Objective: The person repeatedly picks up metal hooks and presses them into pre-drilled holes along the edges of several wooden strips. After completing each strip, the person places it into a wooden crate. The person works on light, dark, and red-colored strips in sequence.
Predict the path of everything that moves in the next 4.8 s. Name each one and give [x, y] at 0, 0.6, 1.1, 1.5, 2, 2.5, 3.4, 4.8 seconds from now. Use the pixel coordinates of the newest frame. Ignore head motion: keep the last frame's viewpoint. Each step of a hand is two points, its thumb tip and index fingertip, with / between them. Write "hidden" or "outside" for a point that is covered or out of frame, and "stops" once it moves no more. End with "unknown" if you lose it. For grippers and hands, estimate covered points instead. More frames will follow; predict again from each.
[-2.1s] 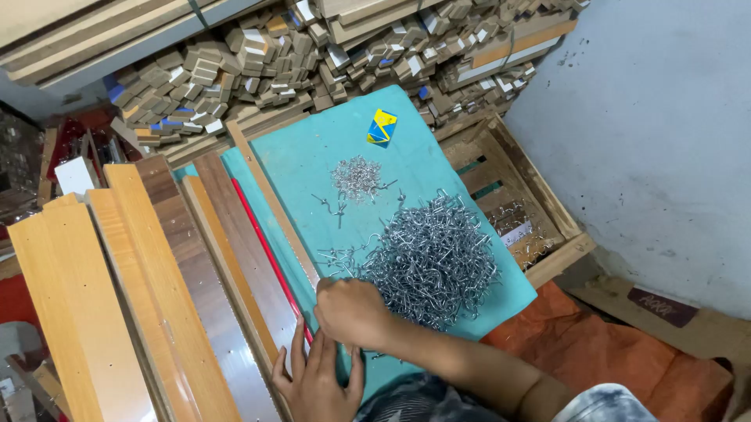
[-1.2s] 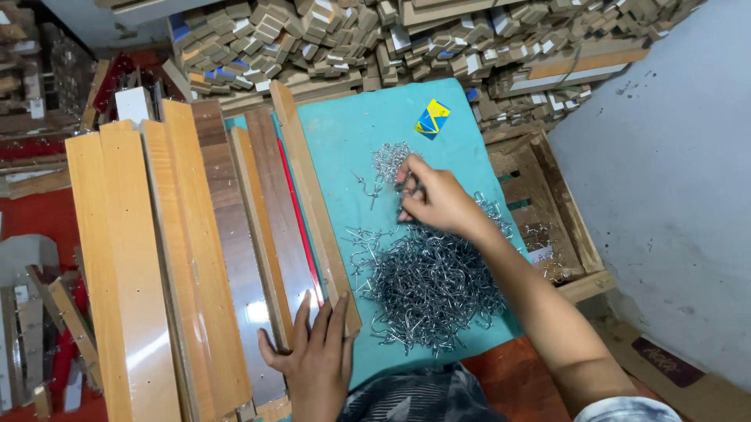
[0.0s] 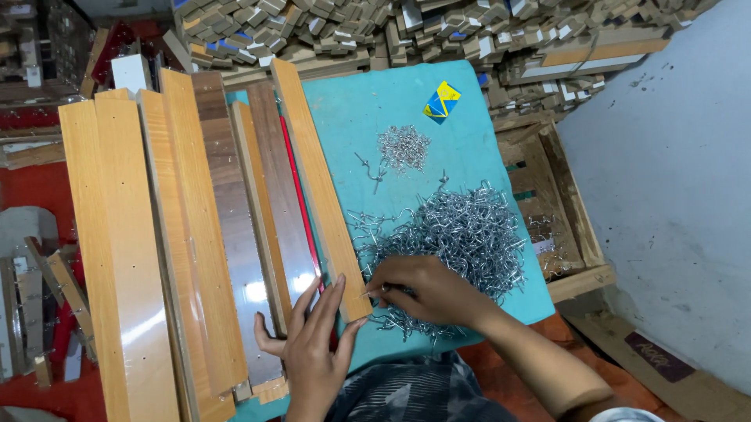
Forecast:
light wooden strip: [322, 191] [323, 190] [326, 195] [328, 200] [328, 193] [331, 195] [329, 193] [332, 214]
metal hook: [372, 293] [372, 288] [370, 291] [372, 294] [371, 289] [375, 302] [375, 299] [376, 325]
left hand: [362, 321]/[341, 277] [361, 317]/[343, 281] [367, 322]/[345, 286] [370, 324]/[349, 292] [366, 319]/[349, 286] [367, 321]/[355, 291] [368, 318]/[359, 295] [353, 335]/[356, 270]
right hand: [377, 293]/[367, 294] [370, 306]/[362, 271] [364, 291]/[353, 281] [363, 302]/[361, 288] [365, 294]/[366, 283] [383, 300]/[377, 289] [390, 292]/[376, 293] [373, 226]/[369, 213]

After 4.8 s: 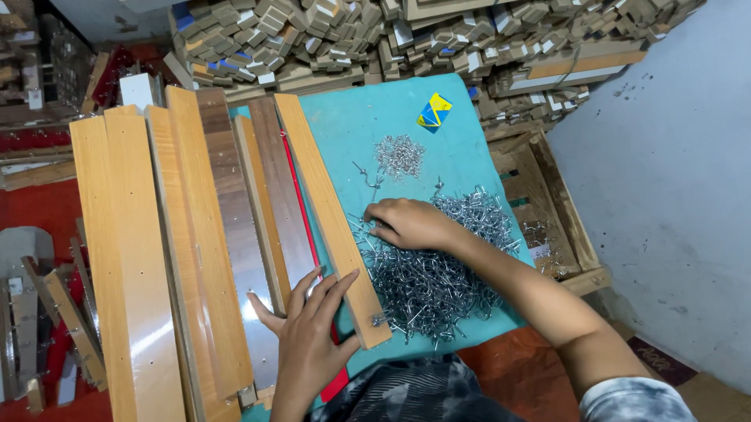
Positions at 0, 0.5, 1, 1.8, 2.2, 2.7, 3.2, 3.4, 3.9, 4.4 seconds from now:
metal hook: [368, 226] [379, 219] [365, 248] [361, 257] [361, 259] [365, 256] [363, 261] [363, 263] [369, 256] [369, 264]
left hand: [355, 339]/[357, 273] [359, 333]/[354, 266] [362, 333]/[354, 269] [359, 327]/[363, 277] [363, 325]/[364, 278] [360, 332]/[365, 285] [369, 333]/[364, 288] [366, 329]/[365, 289] [383, 335]/[373, 287] [377, 336]/[382, 297]
right hand: [371, 232]/[367, 220] [375, 225]/[375, 226] [374, 251]/[371, 248] [363, 260]/[366, 259] [363, 259]/[368, 261] [359, 242]/[365, 253] [353, 249]/[351, 252] [356, 256]/[371, 251] [374, 281]/[386, 262] [372, 268]/[359, 265]

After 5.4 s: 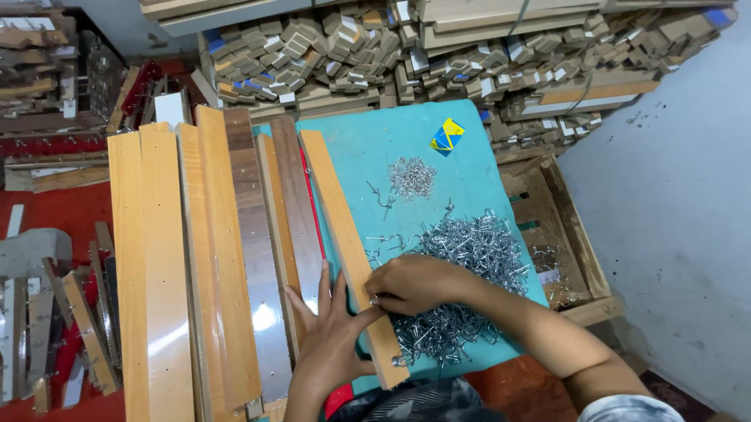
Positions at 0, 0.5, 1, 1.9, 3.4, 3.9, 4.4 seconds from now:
metal hook: [374, 190] [377, 189] [377, 196] [359, 239] [356, 246] stops
metal hook: [387, 206] [387, 206] [387, 206] hidden hidden [379, 230] [391, 223]
left hand: [382, 372]/[387, 314] [393, 370]/[401, 301] [392, 368]/[400, 304] [393, 371]/[397, 307] [394, 365]/[398, 333] [394, 370]/[393, 331] [368, 370]/[376, 308]
right hand: [383, 301]/[390, 305] [377, 206]/[386, 184] [376, 205]/[387, 205] [366, 242]/[366, 239] [362, 240]/[365, 242] [394, 235]/[375, 226] [395, 219]/[388, 213]

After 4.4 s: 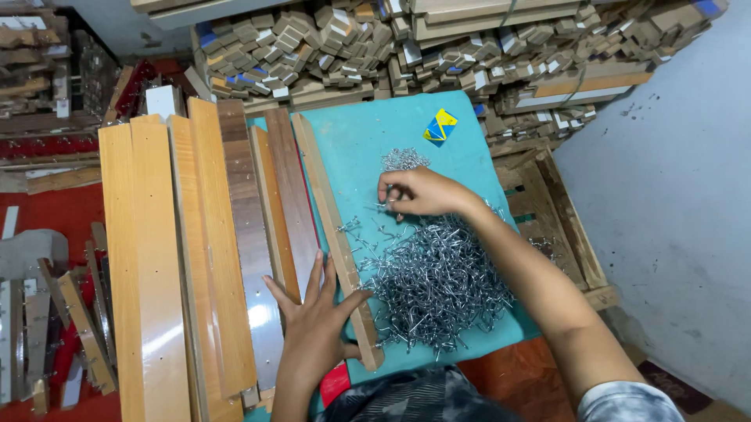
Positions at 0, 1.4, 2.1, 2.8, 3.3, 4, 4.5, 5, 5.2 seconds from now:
light wooden strip: [337, 243] [350, 254] [348, 254] [349, 255] [347, 256] [346, 248] [347, 250] [350, 255] [350, 256]
metal hook: [384, 206] [348, 170] [349, 177] [340, 175] [337, 170] [334, 179] [334, 177] stops
left hand: [364, 358]/[371, 296] [343, 269]/[351, 242] [348, 264]/[351, 240] [348, 264]/[352, 242] [348, 265]/[352, 239] [346, 265]/[329, 237] stops
right hand: [390, 208]/[383, 203] [351, 170]/[352, 168] [350, 171]/[351, 173] [349, 172]/[349, 176] [333, 176]/[347, 169] [346, 183]/[346, 187] [350, 185]/[352, 192] [343, 179]/[334, 174] [346, 177]/[337, 176]

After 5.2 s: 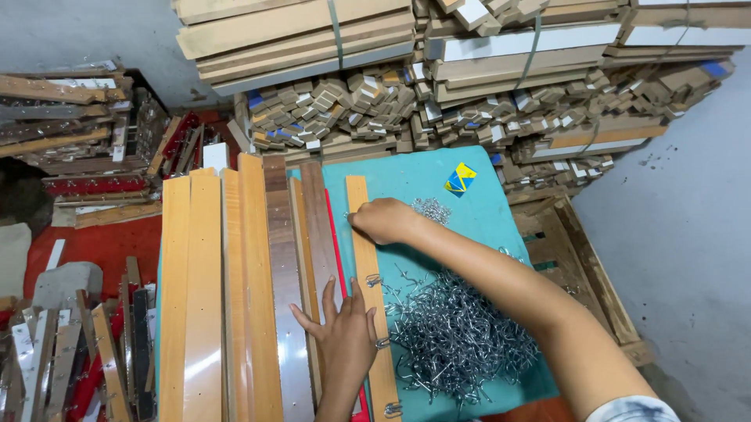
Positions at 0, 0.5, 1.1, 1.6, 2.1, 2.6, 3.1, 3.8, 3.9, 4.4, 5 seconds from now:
light wooden strip: [373, 300] [372, 302] [371, 303] [370, 303] [370, 298] [371, 295] [372, 288] [370, 288] [369, 286] [383, 273] [529, 216]
metal hook: [357, 220] [374, 235] [371, 223] stops
metal hook: hidden hidden [393, 240] [367, 193] [366, 183] [364, 182] [352, 184] [364, 185] [368, 183] [574, 250] [574, 250]
left hand: [370, 310]/[354, 284] [370, 309]/[354, 284] [370, 311]/[354, 285] [371, 311]/[354, 286] [370, 310]/[353, 283] [373, 309]/[356, 282] [375, 314]/[359, 286] [370, 314]/[357, 283] [370, 311]/[357, 281] [379, 306]/[370, 269] [411, 353]/[365, 291]
right hand: [370, 224]/[361, 223] [356, 242]/[377, 218] [393, 244]/[395, 248] [373, 194]/[378, 194] [372, 182]/[375, 182] [370, 178]/[365, 181] [366, 182]/[361, 186] [364, 206]/[366, 184] [361, 200]/[361, 177] [401, 135]/[389, 137] outside/[696, 113]

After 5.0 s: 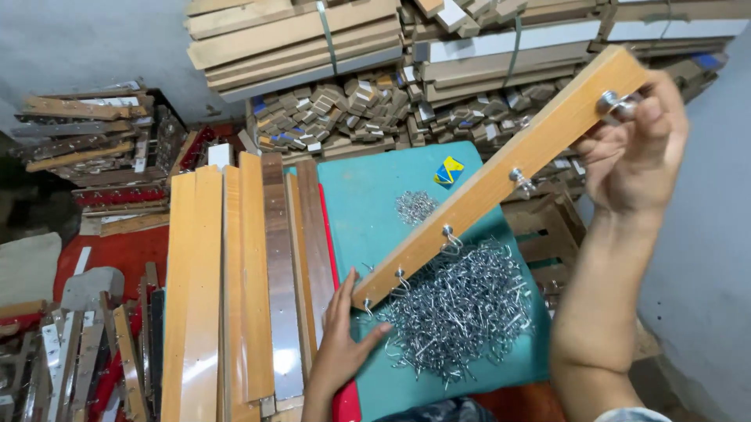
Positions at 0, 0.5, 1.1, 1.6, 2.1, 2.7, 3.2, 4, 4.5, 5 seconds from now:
light wooden strip: [487, 188] [526, 253] [577, 350] [618, 313] [578, 263] [544, 246] [531, 261] [536, 274] [532, 278] [560, 263]
left hand: [391, 323]/[351, 269] [383, 337]/[367, 295] [461, 399]/[443, 354] [591, 333]/[583, 319] [589, 262]/[582, 269] [502, 255]/[494, 254] [490, 267]/[478, 268] [490, 274]/[481, 276] [487, 280]/[480, 285] [555, 314]/[527, 278]
right hand: [656, 109]/[623, 86] outside/[722, 215] [713, 358]/[705, 335] [701, 304]/[671, 294] [591, 272]/[579, 275] [564, 297]/[554, 276] [566, 296]/[554, 282] [568, 298]/[555, 281] [566, 294]/[554, 279] [570, 287]/[562, 270]

